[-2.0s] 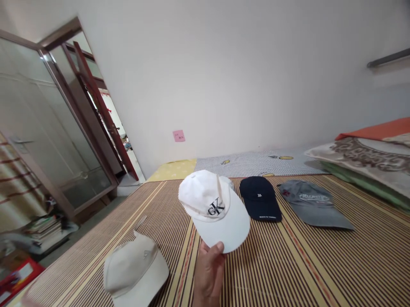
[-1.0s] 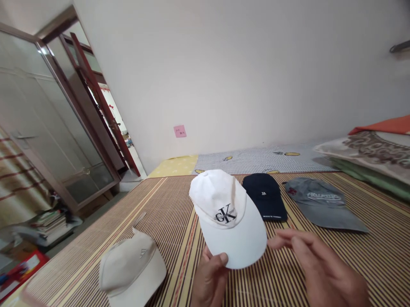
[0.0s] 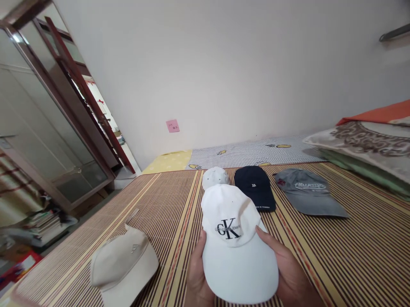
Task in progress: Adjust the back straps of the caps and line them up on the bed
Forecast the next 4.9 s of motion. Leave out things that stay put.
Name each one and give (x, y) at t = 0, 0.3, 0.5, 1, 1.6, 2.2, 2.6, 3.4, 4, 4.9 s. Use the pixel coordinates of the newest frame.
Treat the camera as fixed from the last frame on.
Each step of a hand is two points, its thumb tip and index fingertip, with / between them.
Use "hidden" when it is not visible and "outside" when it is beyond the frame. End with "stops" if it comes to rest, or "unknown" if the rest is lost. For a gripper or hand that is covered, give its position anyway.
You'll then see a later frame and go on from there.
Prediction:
white CK logo cap: (236, 239) (235, 240) (235, 241) (236, 244) (234, 249) (233, 248) (235, 249) (242, 259) (236, 260) (241, 251)
left hand: (206, 228)/(227, 224) (197, 227)/(214, 210) (198, 227)/(215, 211) (202, 226)/(214, 216) (201, 229)/(214, 220) (193, 225)/(216, 215) unknown
right hand: (251, 224)/(233, 223) (253, 222)/(236, 217) (250, 220)/(237, 213) (255, 222)/(239, 214) (261, 216)/(244, 208) (258, 222)/(244, 220) (257, 222)/(246, 219) (274, 216)/(258, 225) (267, 221)/(261, 223) (269, 238)/(258, 234)

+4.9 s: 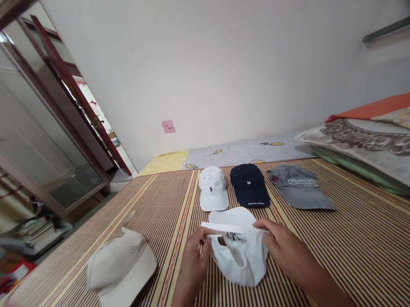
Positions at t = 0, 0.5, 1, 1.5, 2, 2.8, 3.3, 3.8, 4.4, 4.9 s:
left hand: (213, 235)/(218, 241) (221, 248)/(224, 246) (222, 253)/(226, 242) (210, 241)/(216, 241) (211, 249)/(218, 246) (216, 250)/(219, 248) (215, 250)/(216, 252) (218, 252)/(219, 253) (217, 249)/(216, 252) (219, 248)/(219, 252)
right hand: (263, 233)/(253, 230) (243, 237)/(242, 236) (260, 220)/(256, 230) (254, 252)/(250, 244) (258, 222)/(255, 220) (250, 268)/(246, 258) (250, 290)/(237, 274) (249, 275)/(238, 267) (243, 244)/(235, 237) (235, 242)/(232, 247)

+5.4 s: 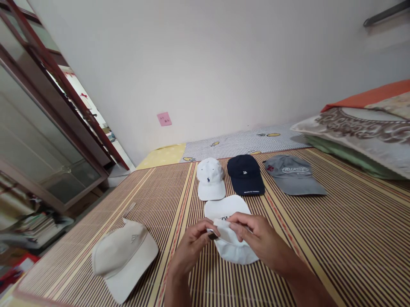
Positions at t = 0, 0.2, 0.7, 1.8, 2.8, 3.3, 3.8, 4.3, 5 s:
left hand: (216, 232)/(219, 237) (217, 233)/(220, 237) (216, 232)/(220, 237) (221, 235)/(220, 238) (227, 238)/(225, 241) (213, 223)/(225, 231) (233, 245)/(229, 232) stops
right hand: (228, 224)/(227, 235) (227, 227)/(226, 239) (227, 229)/(230, 243) (232, 234)/(226, 241) (235, 243)/(240, 254) (236, 236)/(240, 248) (237, 226)/(242, 241) (251, 235)/(254, 244) (243, 235)/(248, 245)

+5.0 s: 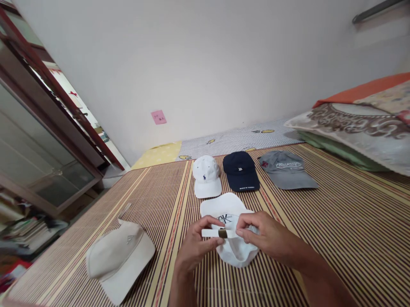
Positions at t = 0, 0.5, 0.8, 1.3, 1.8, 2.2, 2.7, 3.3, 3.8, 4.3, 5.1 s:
left hand: (226, 240)/(223, 227) (228, 239)/(222, 231) (226, 238)/(221, 225) (221, 232)/(220, 228) (222, 230)/(221, 232) (222, 229)/(222, 234) (228, 237)/(223, 234) (221, 239)/(212, 241) (212, 230)/(207, 235) (225, 234)/(221, 237) (209, 221)/(203, 238)
right hand: (238, 231)/(243, 240) (235, 232)/(242, 243) (235, 233)/(243, 243) (250, 231)/(248, 233) (242, 229)/(242, 231) (228, 237)/(223, 234) (231, 232)/(231, 238) (247, 229)/(249, 234) (244, 220)/(246, 228) (238, 218)/(240, 227) (250, 217)/(246, 224)

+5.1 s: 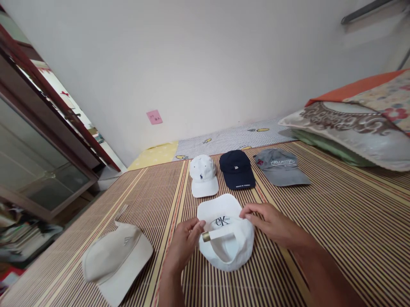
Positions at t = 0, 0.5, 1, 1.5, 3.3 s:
left hand: (205, 220)/(201, 237) (190, 228)/(199, 218) (197, 224)/(201, 216) (188, 220)/(190, 205) (193, 217)/(210, 202)
right hand: (246, 215)/(242, 221) (243, 215)/(232, 210) (243, 213)/(236, 214) (249, 206)/(236, 195) (250, 192)/(226, 192)

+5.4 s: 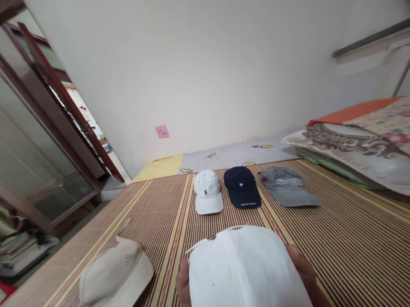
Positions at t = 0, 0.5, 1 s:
white CK logo cap: (245, 271) (242, 266) (233, 258)
right hand: (272, 247)/(280, 264) (286, 235)/(261, 251) (245, 216)/(229, 221)

